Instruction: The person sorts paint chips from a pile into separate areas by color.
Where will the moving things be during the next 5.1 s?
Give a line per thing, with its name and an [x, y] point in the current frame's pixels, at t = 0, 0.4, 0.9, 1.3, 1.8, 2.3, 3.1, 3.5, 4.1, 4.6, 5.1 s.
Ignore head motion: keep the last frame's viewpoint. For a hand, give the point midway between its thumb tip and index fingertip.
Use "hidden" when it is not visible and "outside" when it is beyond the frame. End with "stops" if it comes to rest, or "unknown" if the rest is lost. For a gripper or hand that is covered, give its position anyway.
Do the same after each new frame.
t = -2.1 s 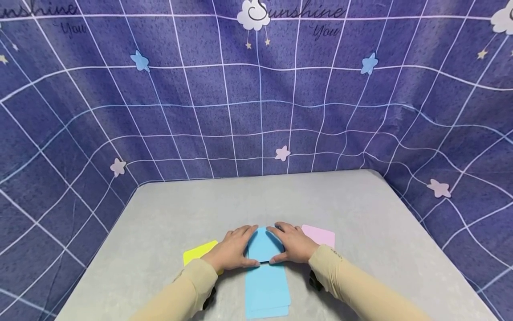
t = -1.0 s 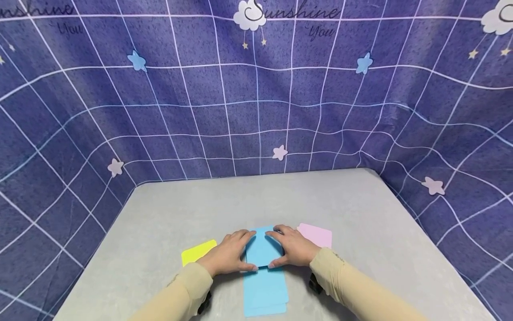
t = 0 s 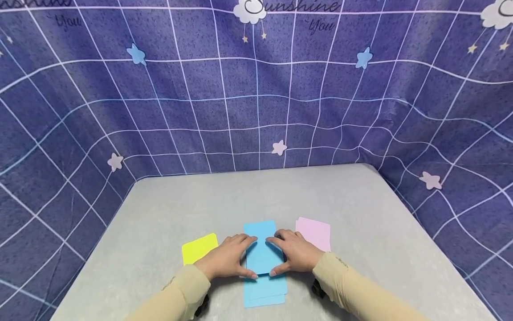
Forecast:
blue paint chip: [263, 256] [266, 259] [267, 261] [275, 256] stops
left hand: [252, 257] [253, 261] [255, 261] [254, 246] [249, 231] [251, 236] [253, 239] stops
right hand: [262, 257] [263, 260] [266, 264] [267, 240] [262, 232] [262, 235] [260, 239] stops

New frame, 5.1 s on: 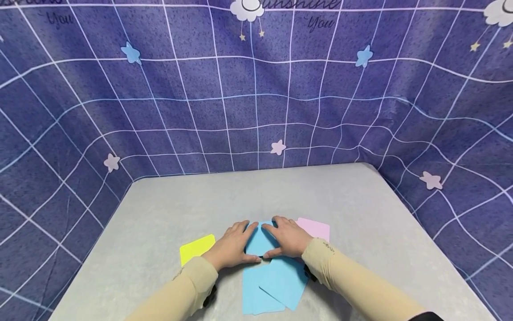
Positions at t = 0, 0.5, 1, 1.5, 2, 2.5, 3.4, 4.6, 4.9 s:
blue paint chip: [261, 241] [263, 251] [268, 258] [270, 268] [277, 275] stops
left hand: [254, 240] [256, 250] [260, 257] [262, 264] [259, 252] [248, 232] [252, 242] stops
right hand: [258, 240] [260, 249] [263, 256] [264, 262] [268, 257] [257, 237] [258, 243] stops

